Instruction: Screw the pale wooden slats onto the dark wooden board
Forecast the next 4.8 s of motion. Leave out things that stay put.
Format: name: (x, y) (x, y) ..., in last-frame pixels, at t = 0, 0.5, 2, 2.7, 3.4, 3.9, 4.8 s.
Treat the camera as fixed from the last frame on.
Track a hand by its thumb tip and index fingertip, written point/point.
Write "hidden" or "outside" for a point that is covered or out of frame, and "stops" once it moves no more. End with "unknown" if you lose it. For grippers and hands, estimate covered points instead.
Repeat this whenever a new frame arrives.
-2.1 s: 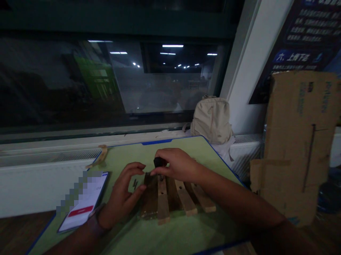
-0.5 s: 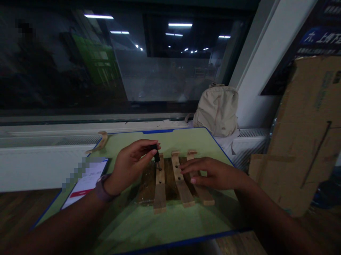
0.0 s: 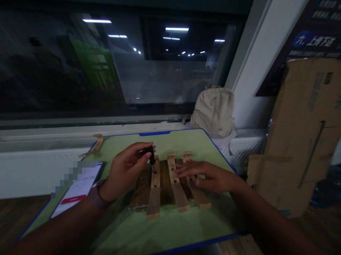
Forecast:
right hand: (192, 185)/(176, 178) (189, 191)/(173, 180) (192, 154)/(188, 160) (193, 159)/(187, 159) (188, 161)/(182, 157) stops

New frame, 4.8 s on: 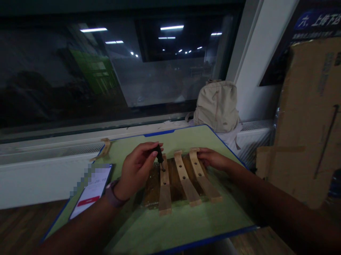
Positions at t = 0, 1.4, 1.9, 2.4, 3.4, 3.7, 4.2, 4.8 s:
small black screwdriver: (160, 157) (159, 158) (159, 156) (159, 156) (160, 159) (158, 161) (158, 160) (158, 164)
left hand: (157, 153)/(158, 145) (156, 154)/(158, 147) (155, 153)/(156, 144) (155, 153)/(156, 144) (156, 155)/(157, 148) (158, 158)/(156, 153) (157, 157)/(159, 149) (158, 158)/(161, 154)

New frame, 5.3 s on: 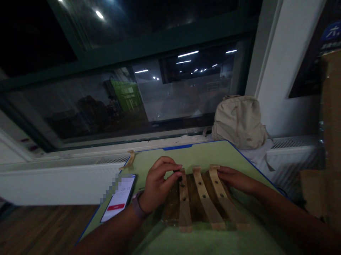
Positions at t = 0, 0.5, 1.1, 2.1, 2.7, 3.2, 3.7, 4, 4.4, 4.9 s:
small black screwdriver: (180, 177) (178, 175) (180, 173) (179, 172) (179, 170) (178, 172) stops
left hand: (180, 173)/(182, 169) (179, 172)/(180, 167) (178, 171)/(182, 161) (176, 167)/(179, 159) (176, 167)/(179, 157) (174, 167)/(178, 158) (174, 165)/(178, 157) (177, 168)/(178, 161) (181, 173)/(177, 164) (181, 172)/(177, 164)

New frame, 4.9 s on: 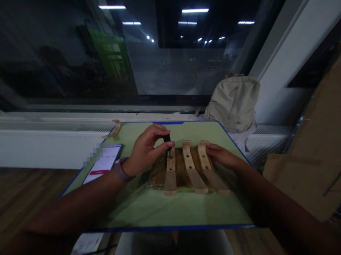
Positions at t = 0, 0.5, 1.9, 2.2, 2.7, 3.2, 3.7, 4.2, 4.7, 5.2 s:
left hand: (172, 144)/(169, 135) (173, 143)/(174, 135) (167, 135)/(165, 125) (167, 140)/(168, 133) (167, 139)/(171, 135) (166, 140)/(171, 134) (167, 140)/(171, 136) (164, 139)/(169, 135) (167, 141)/(172, 137) (167, 143)/(173, 135)

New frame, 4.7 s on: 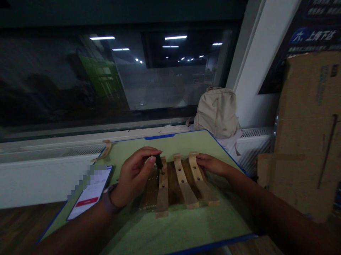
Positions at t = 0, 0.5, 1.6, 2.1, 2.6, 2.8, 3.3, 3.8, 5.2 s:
left hand: (155, 159)/(160, 154) (155, 161)/(160, 153) (154, 157)/(158, 151) (156, 158)/(159, 151) (154, 156)/(159, 150) (157, 160)/(158, 155) (158, 161)/(154, 155) (159, 161)/(158, 153) (155, 156)/(153, 147)

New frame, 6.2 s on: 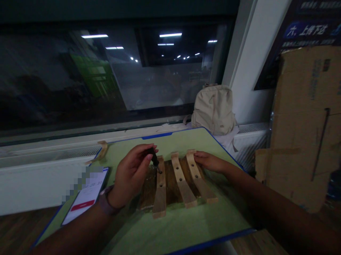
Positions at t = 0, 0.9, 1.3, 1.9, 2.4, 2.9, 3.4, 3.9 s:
left hand: (151, 156)/(154, 146) (152, 159)/(156, 151) (156, 162)/(160, 153) (152, 158)/(155, 151) (153, 160)/(157, 153) (153, 161)/(153, 155) (153, 158)/(155, 151) (154, 159)/(154, 151)

